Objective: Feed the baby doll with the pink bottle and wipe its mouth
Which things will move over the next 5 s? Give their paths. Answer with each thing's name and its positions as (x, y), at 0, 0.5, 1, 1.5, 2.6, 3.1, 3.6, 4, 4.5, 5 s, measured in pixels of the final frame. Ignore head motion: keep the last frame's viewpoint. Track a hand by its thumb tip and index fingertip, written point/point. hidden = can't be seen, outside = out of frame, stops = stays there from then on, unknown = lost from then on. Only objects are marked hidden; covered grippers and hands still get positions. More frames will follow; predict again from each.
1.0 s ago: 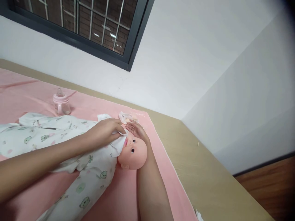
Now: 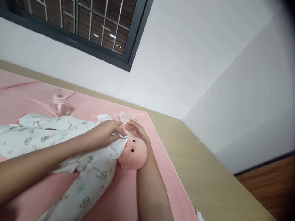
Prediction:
white tissue: (119, 145) (117, 122) (111, 118) (123, 116) (129, 113) (129, 115) (129, 115) (129, 115) (129, 115) hidden
pink baby bottle: (62, 104) (62, 104) (62, 104) (62, 104) (62, 104) (62, 104) (61, 103) (63, 102) (90, 97) (103, 113)
clear bottle cap: hidden hidden hidden hidden hidden (141, 129) (141, 129) (141, 129) (148, 112) (126, 95)
left hand: (121, 134)/(125, 140) (117, 121)/(120, 115) (109, 127)/(113, 107) (95, 94)/(93, 88) (54, 81)/(54, 82) (42, 97)/(50, 86) (60, 105)/(65, 99) (64, 104)/(68, 97) (91, 102)/(93, 86) (101, 122)/(113, 95)
right hand: (132, 122)/(130, 120) (142, 115)/(138, 111) (113, 114)/(109, 113) (135, 114)/(128, 112) (136, 117)/(134, 113) (145, 119)/(143, 117) unknown

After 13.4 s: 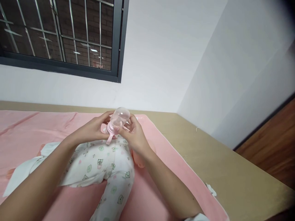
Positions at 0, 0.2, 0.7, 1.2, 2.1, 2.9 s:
pink baby bottle: (112, 128) (110, 125) (90, 120) (81, 124) (78, 126) (82, 126)
clear bottle cap: (121, 116) (131, 112) (149, 124) (149, 131) stops
left hand: (116, 136)/(121, 114) (114, 133)/(116, 111) (95, 126)/(94, 116) (84, 128)/(83, 121) (79, 130)/(74, 118) (134, 132)/(137, 132)
right hand: (114, 128)/(119, 115) (124, 121)/(128, 109) (147, 127)/(151, 124) (148, 134)/(153, 129) (149, 129)/(154, 128) (154, 128)/(149, 130)

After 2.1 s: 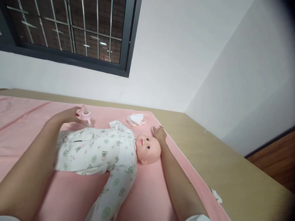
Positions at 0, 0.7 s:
left hand: (86, 121)/(82, 109) (140, 128)/(142, 129)

